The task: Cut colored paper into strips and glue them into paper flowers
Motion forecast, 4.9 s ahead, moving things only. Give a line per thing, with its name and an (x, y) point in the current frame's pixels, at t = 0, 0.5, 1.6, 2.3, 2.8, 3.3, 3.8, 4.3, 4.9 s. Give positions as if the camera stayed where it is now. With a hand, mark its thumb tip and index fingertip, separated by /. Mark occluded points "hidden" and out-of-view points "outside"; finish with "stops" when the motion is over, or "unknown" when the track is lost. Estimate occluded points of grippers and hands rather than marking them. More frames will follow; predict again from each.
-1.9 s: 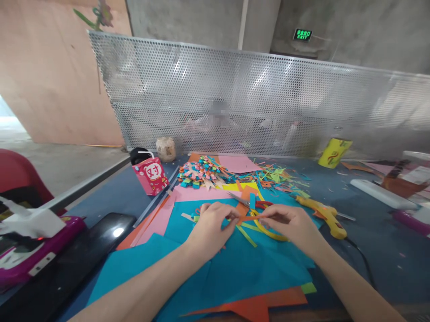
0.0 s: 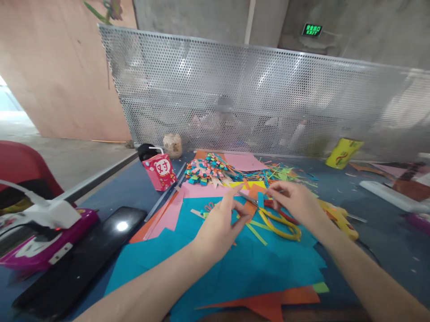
blue paper strip: (261, 200) (261, 200) hidden (262, 199) (262, 199) (262, 199) (250, 198) (246, 204) (241, 194)
left hand: (246, 216)/(244, 187) (241, 209)/(237, 190) (226, 185)/(220, 180) (224, 210)/(224, 194) (227, 206)/(227, 195) (232, 208)/(235, 202) (253, 217)/(246, 202) (250, 215)/(245, 210) (233, 192)/(230, 190)
right hand: (268, 190)/(268, 197) (278, 163)/(278, 159) (248, 191)/(241, 191) (269, 192)/(261, 188) (259, 202)/(252, 191) (260, 202)/(255, 194) (247, 206)/(242, 192) (245, 210)/(241, 199) (252, 194)/(251, 194)

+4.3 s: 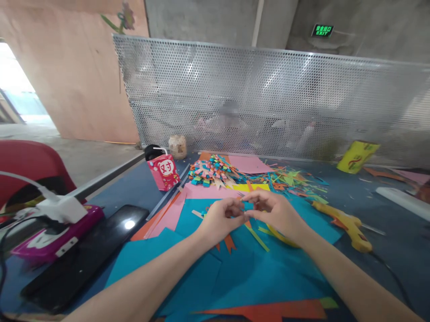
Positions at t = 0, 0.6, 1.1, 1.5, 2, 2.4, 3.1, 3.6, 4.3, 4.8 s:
blue paper strip: (247, 207) (242, 196) (238, 196) (237, 196) (240, 205) (239, 205) (232, 196) (242, 205) (245, 206) hidden
left hand: (251, 218)/(246, 213) (234, 194)/(232, 191) (241, 201)/(231, 192) (237, 200)/(230, 193) (235, 211)/(241, 194) (237, 210)/(240, 192) (239, 202)/(233, 194) (239, 207)/(237, 191) (236, 210)/(248, 209) (239, 218)/(254, 211)
right hand: (246, 213)/(243, 202) (254, 197)/(252, 197) (247, 207)/(244, 203) (247, 206)/(243, 206) (247, 212)/(242, 215) (250, 212)/(247, 219) (250, 206)/(241, 201) (246, 210)/(243, 211) (252, 209)/(244, 210) (251, 217)/(246, 218)

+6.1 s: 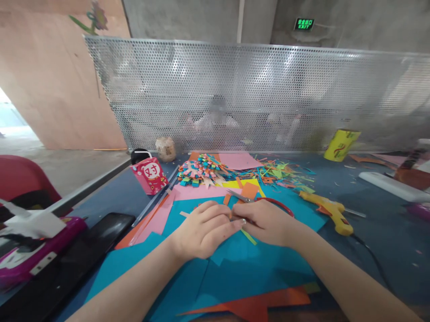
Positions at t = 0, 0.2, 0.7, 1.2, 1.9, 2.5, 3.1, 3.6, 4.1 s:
blue paper strip: hidden hidden hidden hidden (225, 202) (229, 193) (231, 190) (231, 191) (230, 194)
left hand: (228, 229)/(240, 225) (229, 228)/(241, 224) (225, 221)/(234, 219) (223, 220)/(233, 212) (231, 217)/(214, 171) (232, 214)/(192, 167) (235, 215)/(195, 167) (232, 211)/(202, 167) (236, 215)/(208, 170)
right hand: (235, 220)/(243, 227) (236, 222)/(242, 228) (240, 212)/(238, 218) (236, 218)/(237, 222) (231, 219)/(226, 200) (230, 205)/(242, 217) (232, 199)/(244, 212) (232, 201)/(246, 213) (232, 201)/(243, 213)

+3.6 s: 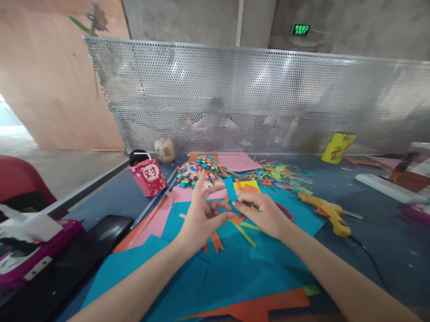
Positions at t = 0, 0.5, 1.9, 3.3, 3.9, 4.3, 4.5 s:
blue paper strip: (231, 193) (230, 196) (237, 192) (233, 196) (235, 190) (240, 181) (239, 185)
left hand: (233, 214)/(202, 169) (237, 217)/(208, 172) (235, 219)/(206, 172) (235, 216)/(199, 174) (234, 213)/(199, 174) (239, 224)/(219, 177) (231, 204)/(226, 187)
right hand: (233, 203)/(246, 215) (232, 204)/(243, 215) (234, 210)/(239, 217) (233, 213)/(238, 220) (237, 205)/(241, 213) (241, 190)/(243, 202) (241, 198)/(246, 209)

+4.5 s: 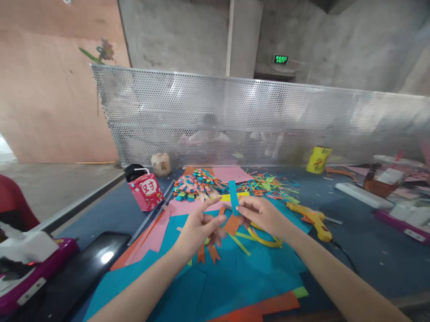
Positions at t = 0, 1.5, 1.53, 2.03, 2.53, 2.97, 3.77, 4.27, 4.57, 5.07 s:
red and yellow handled scissors: (255, 225) (269, 224) (270, 224) (259, 236) (258, 236) (258, 237) (255, 239) stops
blue paper strip: (234, 197) (207, 202) (205, 201) (201, 198) (202, 198) (203, 197) (207, 200) stops
left hand: (227, 215)/(222, 199) (212, 204)/(213, 214) (211, 204)/(212, 214) (208, 202)/(207, 212) (210, 203)/(211, 213) (210, 204)/(210, 215) (213, 206)/(212, 217) stops

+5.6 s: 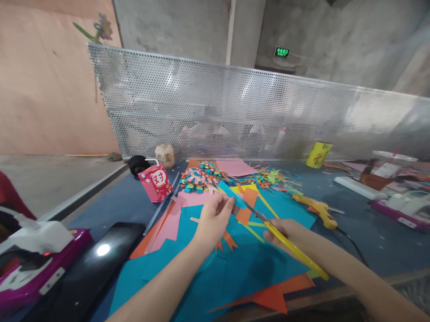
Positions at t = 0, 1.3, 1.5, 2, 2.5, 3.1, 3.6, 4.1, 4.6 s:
red and yellow handled scissors: (269, 225) (272, 228) (270, 227) (268, 228) (266, 219) (264, 211) (268, 213) stops
blue paper strip: (228, 191) (237, 197) (238, 198) (240, 199) (238, 197) (224, 192) (226, 191) (232, 200) (232, 200)
thin blue paper offcut: hidden hidden hidden hidden hidden hidden hidden (240, 269) (259, 300)
left hand: (236, 197)/(234, 207) (244, 204)/(242, 215) (245, 205)/(243, 216) (248, 207)/(245, 218) (245, 206)/(242, 216) (228, 199)/(225, 201) (228, 201)/(226, 201) (231, 207)/(229, 207) (231, 207)/(231, 207)

